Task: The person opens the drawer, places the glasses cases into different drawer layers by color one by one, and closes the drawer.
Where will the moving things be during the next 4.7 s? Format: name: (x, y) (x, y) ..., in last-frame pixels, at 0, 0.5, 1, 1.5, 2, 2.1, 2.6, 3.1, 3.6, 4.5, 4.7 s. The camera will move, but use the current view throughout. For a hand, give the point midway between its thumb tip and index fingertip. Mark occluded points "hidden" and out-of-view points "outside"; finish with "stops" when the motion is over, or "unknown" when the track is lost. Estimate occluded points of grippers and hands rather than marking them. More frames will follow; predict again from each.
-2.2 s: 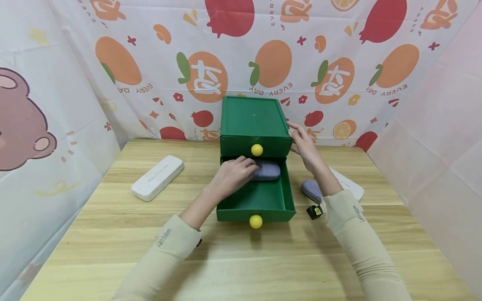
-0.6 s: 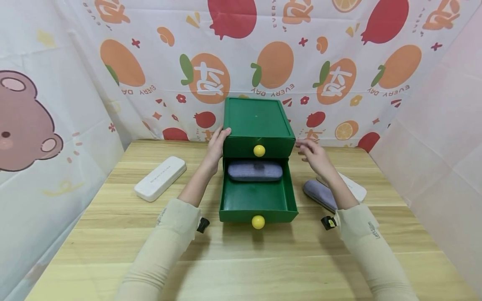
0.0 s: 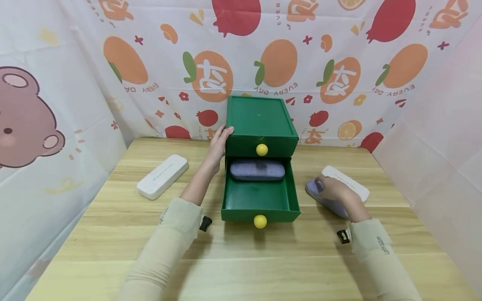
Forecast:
purple glasses case: (328, 198) (327, 199) (318, 201) (315, 200) (311, 198) (310, 198) (310, 197) (311, 197) (314, 195) (325, 187) (326, 186)
right hand: (305, 188) (306, 190) (302, 185) (314, 203) (307, 197) (302, 196) (297, 199) (297, 199) (297, 195) (309, 186) (309, 185)

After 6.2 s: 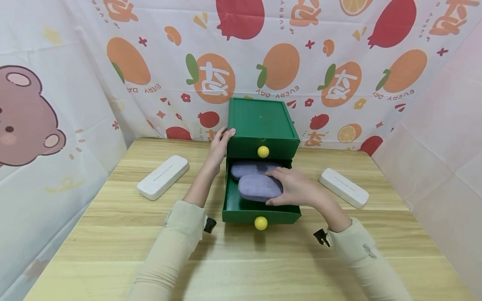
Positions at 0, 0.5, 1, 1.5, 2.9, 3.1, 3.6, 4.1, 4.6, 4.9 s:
purple glasses case: (267, 189) (260, 197) stops
green drawer with yellow knob: (261, 204) (261, 204) (261, 204) (261, 204) (261, 204) (261, 204) (263, 214) stops
right hand: (253, 190) (245, 197) (244, 200) (244, 201) (243, 221) (241, 232) (241, 234) (242, 230) (243, 229) (244, 226)

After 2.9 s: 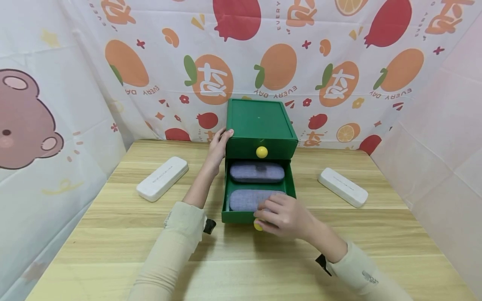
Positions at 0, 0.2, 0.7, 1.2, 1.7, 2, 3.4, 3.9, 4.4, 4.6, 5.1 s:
purple glasses case: (258, 201) (258, 201) (258, 201) (258, 201) (259, 200) (260, 198) (258, 174) (258, 169) hidden hidden hidden
green drawer with yellow knob: (260, 212) (260, 212) (260, 212) (259, 212) (260, 211) (261, 209) (259, 184) (258, 177) (257, 174) (258, 173) (257, 169)
right hand: (242, 220) (240, 232) (240, 234) (241, 230) (241, 229) (243, 226) (242, 197) (242, 189) (240, 182) (241, 180) (240, 176)

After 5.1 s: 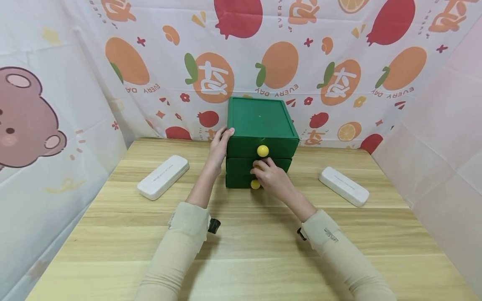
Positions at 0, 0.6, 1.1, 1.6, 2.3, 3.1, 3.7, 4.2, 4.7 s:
right hand: (241, 175) (241, 175) (287, 140) (283, 123) stops

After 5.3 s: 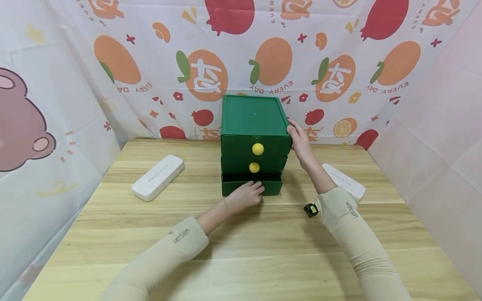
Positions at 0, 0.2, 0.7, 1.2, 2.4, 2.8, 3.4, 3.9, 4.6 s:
green drawer with yellow knob: (252, 186) (252, 187) (252, 188) (252, 192) (254, 201) (254, 203) (255, 207) stops
left hand: (243, 197) (243, 198) (243, 200) (244, 211) (247, 227) (246, 232) (247, 238) (250, 239) (253, 205)

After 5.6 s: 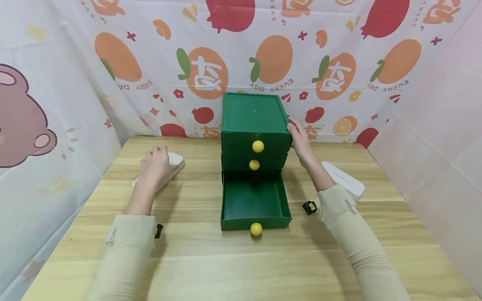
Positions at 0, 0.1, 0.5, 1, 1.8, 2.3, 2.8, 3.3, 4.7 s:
white glasses case: (159, 174) (159, 174) (159, 175) (160, 175) (165, 178) (172, 179) (177, 180) (188, 183) (246, 189)
left hand: (157, 157) (156, 161) (151, 172) (151, 174) (156, 174) (164, 174) (169, 176) (180, 181) (238, 189)

